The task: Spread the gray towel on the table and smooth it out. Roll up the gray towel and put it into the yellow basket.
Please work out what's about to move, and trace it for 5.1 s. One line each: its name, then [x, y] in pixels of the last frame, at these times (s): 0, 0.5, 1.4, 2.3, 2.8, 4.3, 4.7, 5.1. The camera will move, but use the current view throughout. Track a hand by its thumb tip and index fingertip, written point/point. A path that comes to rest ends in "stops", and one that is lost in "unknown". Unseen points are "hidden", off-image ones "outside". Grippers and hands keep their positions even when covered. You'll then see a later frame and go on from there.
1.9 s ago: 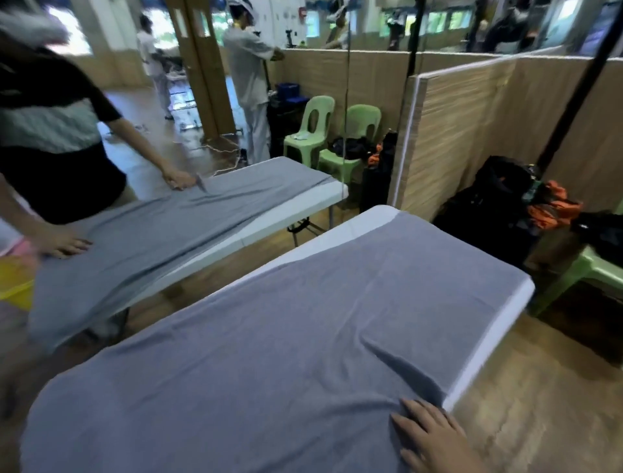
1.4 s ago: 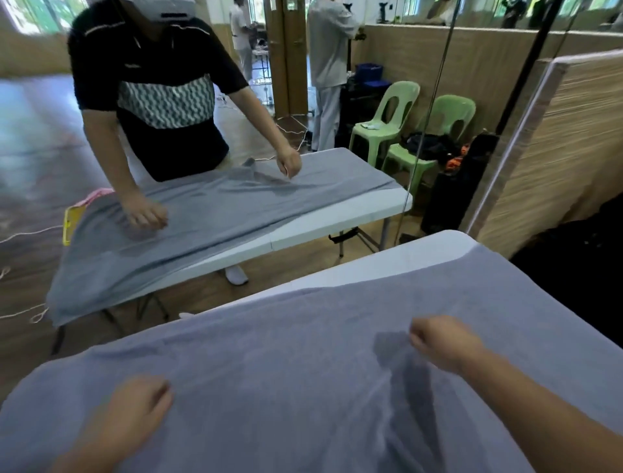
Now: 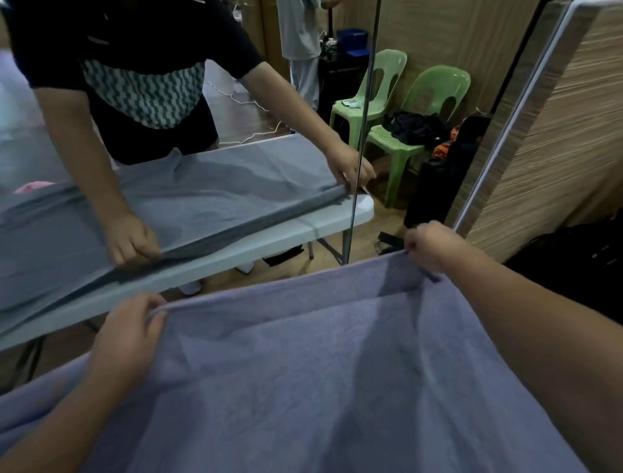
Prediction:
gray towel: [282, 380] [309, 403] [419, 361] [318, 433] outside outside outside outside
left hand: [161, 316]/[166, 312] [237, 464]/[229, 431] [440, 278]/[435, 258] outside outside outside outside outside
right hand: [416, 254]/[411, 251] [456, 404]/[472, 366] [479, 396]/[505, 374] outside outside unknown

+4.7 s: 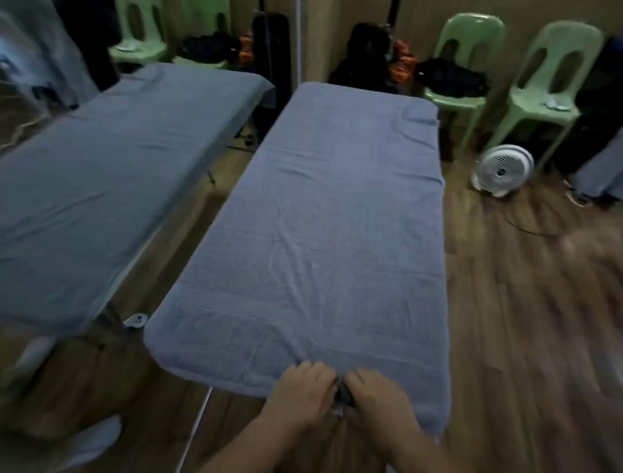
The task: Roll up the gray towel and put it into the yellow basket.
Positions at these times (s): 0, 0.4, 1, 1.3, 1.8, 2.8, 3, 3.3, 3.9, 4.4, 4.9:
gray towel: [336, 224] [324, 225] [335, 207] [334, 209] [327, 196] [329, 189] [331, 193] [331, 194] [334, 192] [336, 184] [334, 191]
left hand: [333, 402]/[325, 393] [188, 376]/[190, 370] [199, 294]/[207, 276] [189, 314]/[199, 297] [190, 250]/[196, 249] [206, 251]/[206, 243] [223, 270]/[233, 258] [225, 261]/[230, 262] [222, 248]/[225, 248] [236, 226]/[241, 222] [226, 246]/[233, 245]
right hand: [350, 431]/[354, 402] [458, 458]/[453, 436] [431, 340]/[428, 326] [425, 370]/[418, 351] [453, 311]/[444, 309] [425, 304]/[422, 292] [403, 302]/[399, 291] [419, 303]/[415, 307] [417, 287]/[410, 285] [420, 274]/[414, 263] [427, 281]/[429, 287]

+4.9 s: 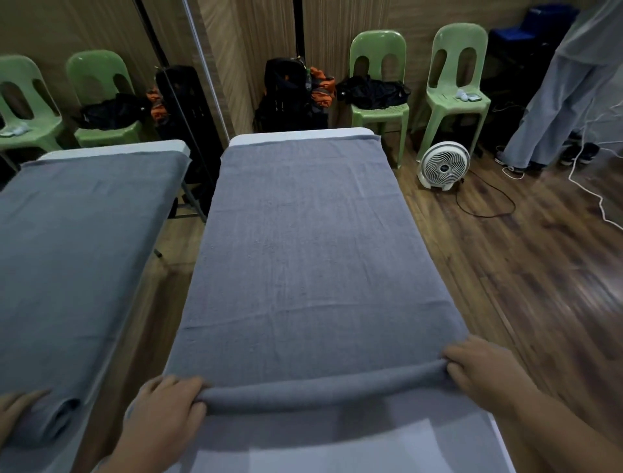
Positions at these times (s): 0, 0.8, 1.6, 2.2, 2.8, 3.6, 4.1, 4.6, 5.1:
gray towel: [313, 283] [311, 293] [314, 291] [313, 295] [313, 298] [315, 313] [315, 321] [312, 324] [313, 330]
left hand: [198, 407]/[206, 398] [188, 401]/[191, 400] [206, 380]/[206, 372] [207, 388]/[207, 383] [224, 392]/[230, 355] [220, 397]/[232, 368] [225, 414]/[233, 366] [213, 359]/[215, 343] [218, 401]/[222, 373]
right hand: [454, 367]/[459, 373] [432, 362]/[429, 356] [432, 340]/[419, 339] [431, 353]/[424, 348] [423, 348]/[406, 324] [418, 366]/[410, 349] [412, 365]/[393, 332] [404, 321]/[395, 311] [410, 339]/[394, 325]

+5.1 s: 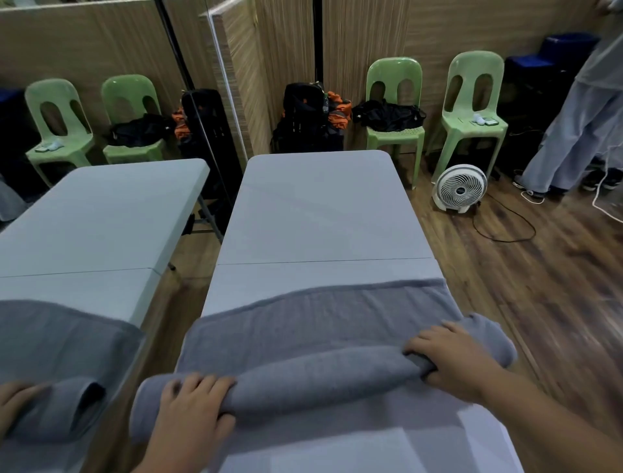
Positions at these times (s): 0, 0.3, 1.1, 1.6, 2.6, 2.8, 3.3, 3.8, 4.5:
gray towel: [326, 359] [324, 364] [324, 342] [334, 342] [398, 292] [580, 359] outside outside outside
left hand: [225, 432]/[230, 400] [236, 408]/[231, 368] [231, 368]/[226, 331] [334, 361]/[335, 392] [356, 328]/[362, 240] [528, 393]/[552, 291] outside outside outside
right hand: [429, 374]/[411, 358] [414, 371]/[404, 344] [417, 350]/[403, 310] [329, 413]/[359, 331] [469, 347]/[468, 268] outside unknown

